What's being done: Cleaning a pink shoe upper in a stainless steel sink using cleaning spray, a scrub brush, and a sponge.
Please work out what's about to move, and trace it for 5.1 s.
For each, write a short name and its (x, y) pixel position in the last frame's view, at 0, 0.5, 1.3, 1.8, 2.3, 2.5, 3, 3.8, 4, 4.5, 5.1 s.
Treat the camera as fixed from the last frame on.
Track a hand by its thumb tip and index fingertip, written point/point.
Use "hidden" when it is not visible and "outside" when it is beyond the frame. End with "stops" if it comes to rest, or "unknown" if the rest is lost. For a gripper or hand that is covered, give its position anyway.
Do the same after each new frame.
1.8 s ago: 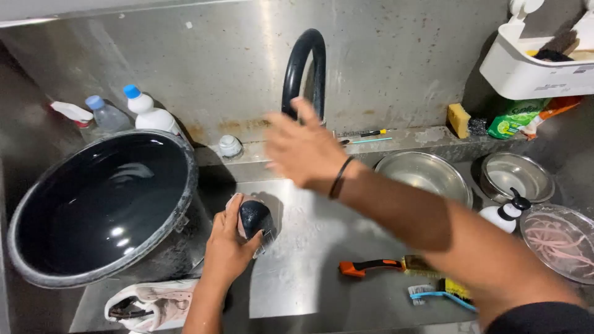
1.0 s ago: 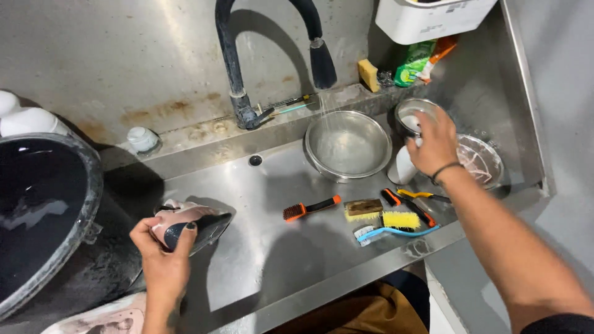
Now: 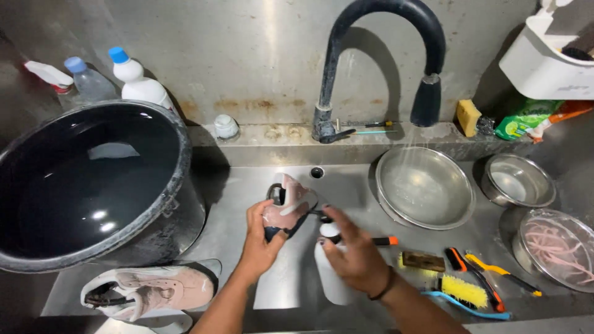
pink and white sneaker: (290, 206) (281, 215) (283, 227) (284, 222) (279, 218) (279, 222) (288, 228) (296, 239) (301, 244) (302, 238) (280, 233)
white pump bottle with black top: (334, 264) (316, 258) (348, 264) (332, 264) (354, 266) (356, 272) (355, 270) (350, 272) (347, 260) (349, 249) (500, 225)
left hand: (283, 230)/(272, 202) (262, 225)/(261, 207) (252, 232)/(263, 212) (278, 218)/(271, 214) (307, 235)/(301, 223) (299, 255)/(295, 228) (273, 213)/(272, 212) (276, 228)/(275, 204) (281, 233)/(285, 209) (282, 228)/(285, 205) (253, 230)/(252, 214)
right hand: (327, 242)/(327, 210) (315, 225)/(316, 199) (330, 230)/(328, 202) (314, 227)/(307, 199) (329, 230)/(324, 206) (332, 243)/(322, 217) (333, 238)/(324, 216) (327, 236)/(321, 209) (330, 224)/(325, 194) (341, 218)/(341, 185) (514, 219)/(540, 197)

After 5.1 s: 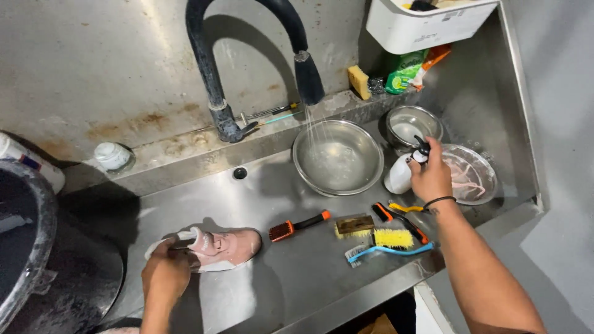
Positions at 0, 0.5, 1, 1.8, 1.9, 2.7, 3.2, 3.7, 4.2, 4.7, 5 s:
pink and white sneaker: (213, 250) (222, 246) (211, 254) (231, 229) (229, 226) (223, 220) (226, 217) (219, 217) (215, 215) (199, 208) (197, 204)
orange and black scrub brush: (300, 225) (300, 225) (285, 193) (216, 236) (218, 236) (219, 223) (239, 241) (240, 202) (247, 232) (238, 221) (238, 223)
left hand: (179, 258)/(176, 241) (186, 267)/(197, 250) (182, 258)/(195, 264) (210, 241)/(221, 246) (212, 240)/(211, 250) (206, 237)/(212, 243) (213, 229)/(218, 230) (211, 230)/(217, 229) (201, 227)/(213, 226) (198, 223)/(208, 223) (197, 221)/(205, 219)
right hand: (414, 163)/(427, 138) (328, 210)/(315, 209) (328, 192)/(327, 187) (254, 260)/(270, 259) (259, 256)/(271, 255) (252, 239)/(263, 247) (267, 261)/(279, 261) (260, 221)/(272, 225) (268, 254)/(280, 256) (262, 243)/(266, 237) (261, 244)/(263, 237)

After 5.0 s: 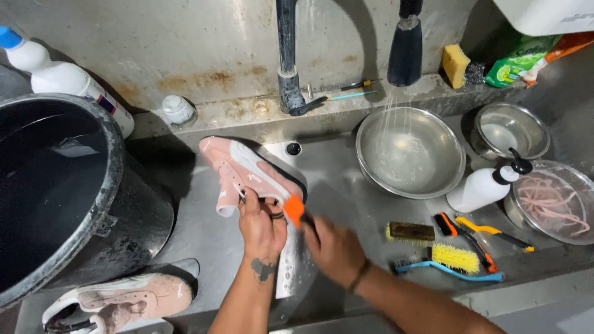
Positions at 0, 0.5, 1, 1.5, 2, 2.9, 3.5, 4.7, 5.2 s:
pink and white sneaker: (249, 173) (251, 177) (255, 176) (241, 170) (238, 165) (281, 199) (280, 237) (270, 243) (277, 248)
orange and black scrub brush: (304, 219) (354, 182) (303, 192) (312, 224) (299, 203) (323, 206) (293, 258) (325, 176) (320, 202)
left hand: (246, 191)/(253, 191) (240, 188)/(244, 188) (260, 187)/(251, 179) (260, 184)/(244, 175) (256, 183)/(248, 178) (279, 214)/(263, 213) (266, 246)/(269, 234) (252, 243)/(266, 238) (260, 244)/(268, 237)
right hand: (306, 230)/(309, 222) (354, 193)/(362, 198) (304, 201)/(317, 203) (314, 234)/(324, 234) (297, 214)/(308, 211) (325, 188)/(340, 199) (292, 242)/(312, 246) (342, 190)/(328, 187) (329, 205)/(325, 205)

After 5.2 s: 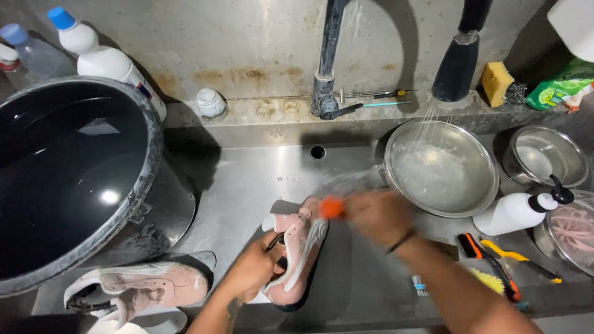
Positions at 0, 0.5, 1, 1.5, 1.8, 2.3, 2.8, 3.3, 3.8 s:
pink and white sneaker: (297, 250) (284, 268) (282, 260) (277, 263) (283, 258) (280, 259) (290, 252) (293, 240) (288, 241)
orange and black scrub brush: (343, 209) (298, 247) (328, 209) (297, 244) (311, 224) (310, 229) (334, 199) (418, 158) (315, 236)
left hand: (281, 244)/(289, 239) (272, 257)/(283, 255) (259, 257)/(267, 243) (260, 250)/(273, 242) (266, 246)/(269, 235) (264, 252)/(268, 238) (267, 266)/(277, 247) (271, 261)/(280, 246) (287, 272)/(286, 258)
right hand: (353, 212)/(349, 212) (302, 233)/(314, 244) (332, 199)/(344, 208) (306, 233)/(305, 240) (317, 215)/(327, 224) (315, 217)/(331, 226) (346, 200)/(345, 201) (426, 147)/(431, 165) (320, 242)/(324, 241)

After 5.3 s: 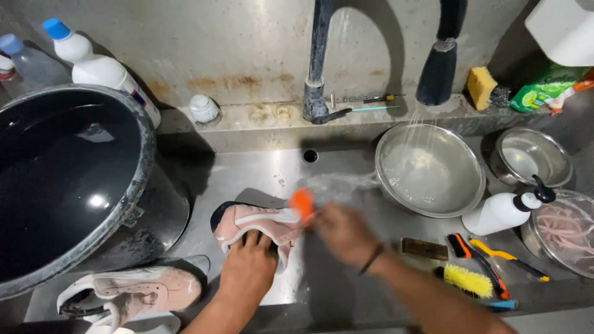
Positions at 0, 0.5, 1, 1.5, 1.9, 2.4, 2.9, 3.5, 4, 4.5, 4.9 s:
pink and white sneaker: (259, 228) (261, 230) (266, 234) (263, 237) (264, 216) (283, 214) (264, 212) (269, 239) (272, 242) (270, 245) (279, 246)
orange and black scrub brush: (310, 212) (299, 229) (328, 216) (298, 225) (311, 215) (419, 176) (295, 244) (300, 222) (321, 212) (301, 224) (306, 221)
left hand: (265, 259)/(269, 250) (263, 261)/(272, 250) (267, 265)/(273, 258) (283, 266)/(283, 256) (260, 250)/(263, 246) (257, 227)/(252, 233) (259, 219)/(267, 226) (270, 292)/(252, 253) (258, 298)/(252, 253) (256, 300)/(253, 254) (261, 292)/(264, 253)
right hand: (311, 218)/(311, 223) (301, 237)/(305, 228) (326, 223)/(341, 225) (300, 230)/(313, 234) (310, 223)/(323, 225) (417, 180)/(432, 181) (296, 231)/(289, 235) (309, 215)/(318, 224) (329, 211)/(336, 218) (311, 220)/(319, 228) (312, 216)/(319, 222)

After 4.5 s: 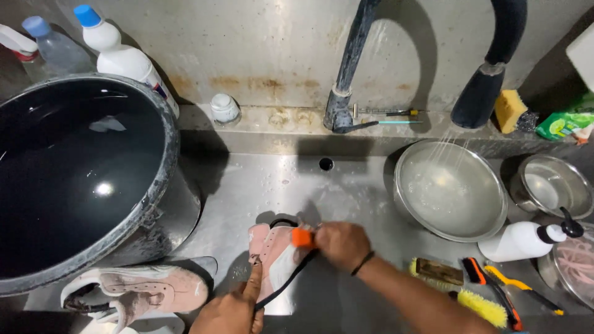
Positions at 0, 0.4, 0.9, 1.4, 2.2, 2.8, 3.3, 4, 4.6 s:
pink and white sneaker: (278, 257) (287, 258) (279, 256) (274, 246) (294, 270) (288, 233) (329, 223) (347, 184) (332, 207)
orange and black scrub brush: (312, 238) (318, 232) (331, 218) (423, 193) (386, 250) (414, 259) (486, 296) stops
left hand: (261, 314)/(259, 265) (265, 305)/(271, 265) (246, 313)/(246, 266) (260, 298)/(246, 241) (302, 300)/(296, 250) (308, 262)/(295, 227) (314, 188)/(290, 170) (343, 185)/(315, 154) (339, 203)/(299, 185)
right hand: (321, 233)/(328, 242) (323, 230)/(328, 236) (338, 214)/(345, 223) (435, 187)/(432, 203) (355, 227)/(359, 237) (378, 246)/(388, 250) (450, 206)/(450, 208) (426, 176)/(421, 180) (368, 188)/(362, 183)

